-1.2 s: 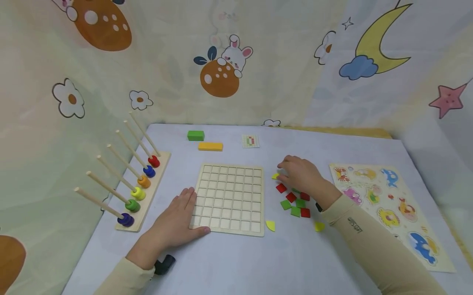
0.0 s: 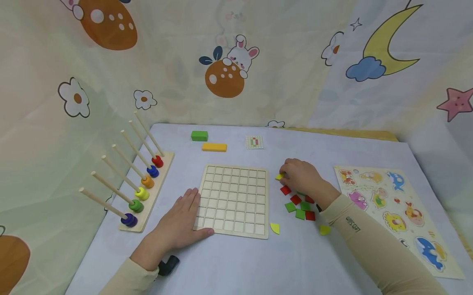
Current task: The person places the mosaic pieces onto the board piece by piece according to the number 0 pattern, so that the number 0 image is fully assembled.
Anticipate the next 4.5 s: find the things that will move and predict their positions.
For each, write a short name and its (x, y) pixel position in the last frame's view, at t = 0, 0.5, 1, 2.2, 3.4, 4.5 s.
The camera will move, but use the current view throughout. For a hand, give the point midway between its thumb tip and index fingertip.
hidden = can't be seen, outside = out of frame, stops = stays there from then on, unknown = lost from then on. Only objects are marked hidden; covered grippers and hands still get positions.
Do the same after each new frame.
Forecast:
yellow quarter-circle tile: (279, 177) (272, 175) (257, 174) (226, 177) stops
right hand: (283, 180) (275, 178) (260, 178) (230, 181) (228, 182) (265, 160)

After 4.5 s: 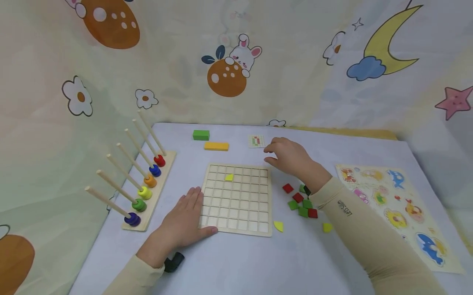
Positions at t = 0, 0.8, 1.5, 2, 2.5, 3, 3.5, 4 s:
yellow quarter-circle tile: (316, 182) (316, 182) (316, 182) (315, 180) (316, 180) (312, 175) (303, 170) (290, 168)
right hand: (268, 159) (302, 162) (316, 174) (317, 183) (317, 184) (314, 178) (303, 174) (289, 172)

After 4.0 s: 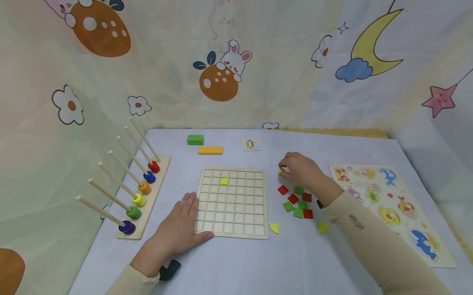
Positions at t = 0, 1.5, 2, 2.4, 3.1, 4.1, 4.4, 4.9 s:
yellow quarter-circle tile: (283, 170) (240, 179) stops
right hand: (282, 174) (241, 183) (242, 185) (242, 184) (243, 184) (282, 177) (285, 186) (286, 194)

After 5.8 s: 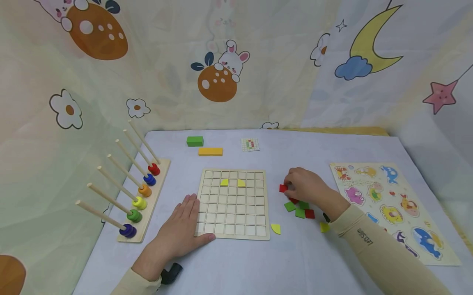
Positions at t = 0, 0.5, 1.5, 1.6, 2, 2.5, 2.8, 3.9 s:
red square tile: (283, 188) (279, 183) (257, 177) (254, 177) (240, 175) (232, 179) stops
right hand: (287, 193) (284, 187) (261, 181) (257, 181) (245, 179) (237, 182) stops

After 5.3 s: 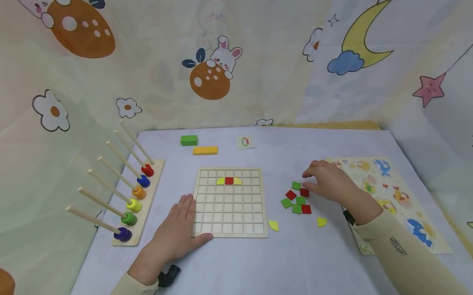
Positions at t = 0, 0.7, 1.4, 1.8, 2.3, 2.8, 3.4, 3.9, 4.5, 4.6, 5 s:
red square tile: (305, 193) (304, 192) (305, 189) (295, 185) (275, 181) (252, 181) (239, 188) stops
right hand: (306, 185) (309, 196) (311, 193) (300, 190) (280, 185) (256, 185) (242, 190) (241, 192) (247, 186) (253, 183) (279, 176)

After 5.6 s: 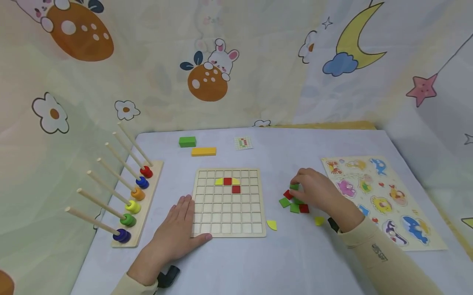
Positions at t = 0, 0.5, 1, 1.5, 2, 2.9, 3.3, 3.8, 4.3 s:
red square tile: (288, 194) (288, 193) (287, 192) (286, 192) (283, 191) (270, 186) (257, 185) (245, 190) (238, 196)
right hand: (293, 192) (293, 200) (292, 196) (291, 196) (288, 194) (274, 189) (261, 189) (249, 193) (243, 198)

